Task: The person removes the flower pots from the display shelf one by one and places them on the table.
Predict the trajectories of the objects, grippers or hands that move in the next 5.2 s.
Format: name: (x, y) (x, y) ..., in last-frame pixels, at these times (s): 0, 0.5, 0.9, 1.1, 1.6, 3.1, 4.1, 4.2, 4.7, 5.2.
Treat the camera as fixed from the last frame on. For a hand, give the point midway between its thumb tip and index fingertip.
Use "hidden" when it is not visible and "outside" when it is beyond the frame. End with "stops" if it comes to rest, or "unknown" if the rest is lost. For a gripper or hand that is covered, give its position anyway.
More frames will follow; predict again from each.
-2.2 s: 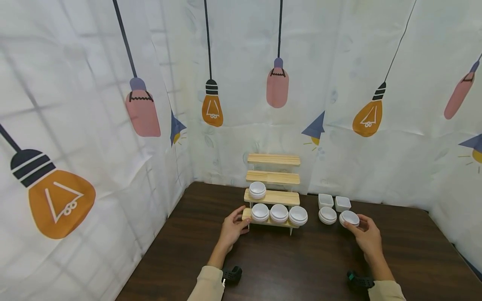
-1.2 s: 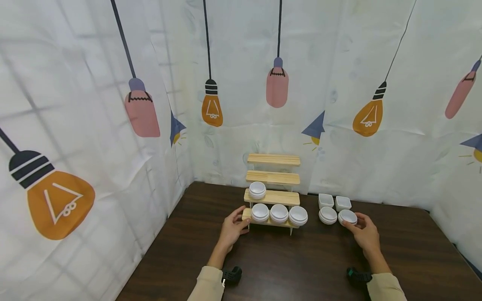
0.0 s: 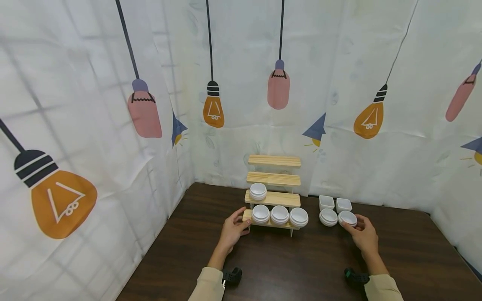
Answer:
right hand: (346, 221) (346, 221) (346, 221) (346, 222) (348, 223) (303, 202) (268, 194) (266, 194) (259, 194) (255, 192)

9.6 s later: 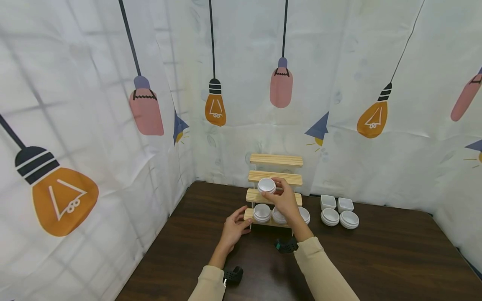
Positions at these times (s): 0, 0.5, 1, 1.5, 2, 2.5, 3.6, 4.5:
round white flower pot: (267, 186) (268, 186) (272, 187) (278, 188) (285, 190) (290, 193) (303, 201) (317, 209)
right hand: (259, 186) (261, 186) (265, 186) (271, 187) (278, 190) (283, 192) (297, 201) (312, 209)

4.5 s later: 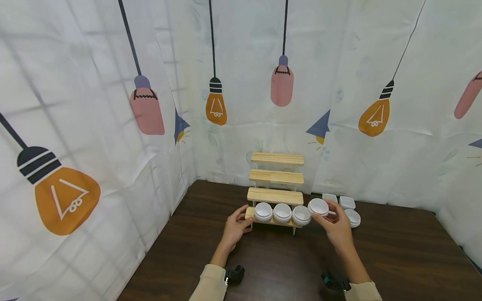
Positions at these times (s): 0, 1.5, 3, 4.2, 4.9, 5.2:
round white flower pot: (318, 208) (333, 222) (334, 230) stops
right hand: (313, 208) (329, 223) (330, 232) stops

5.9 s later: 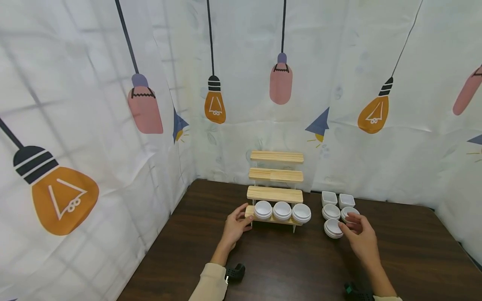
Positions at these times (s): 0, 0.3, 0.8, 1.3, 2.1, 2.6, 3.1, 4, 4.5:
right hand: (339, 219) (329, 218) (309, 215) (300, 214) (294, 212) stops

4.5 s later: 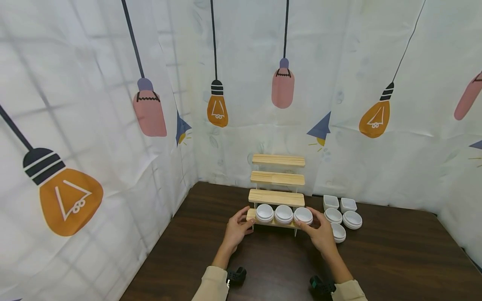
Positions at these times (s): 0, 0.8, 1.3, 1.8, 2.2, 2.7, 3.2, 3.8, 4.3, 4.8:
round white flower pot: (304, 217) (303, 217) (305, 219) (310, 220) (315, 222) (322, 221) (331, 220) (341, 220) (346, 221) (353, 221)
right hand: (296, 216) (297, 216) (298, 219) (303, 220) (309, 221) (317, 221) (325, 218) (335, 218) (341, 219) (348, 221)

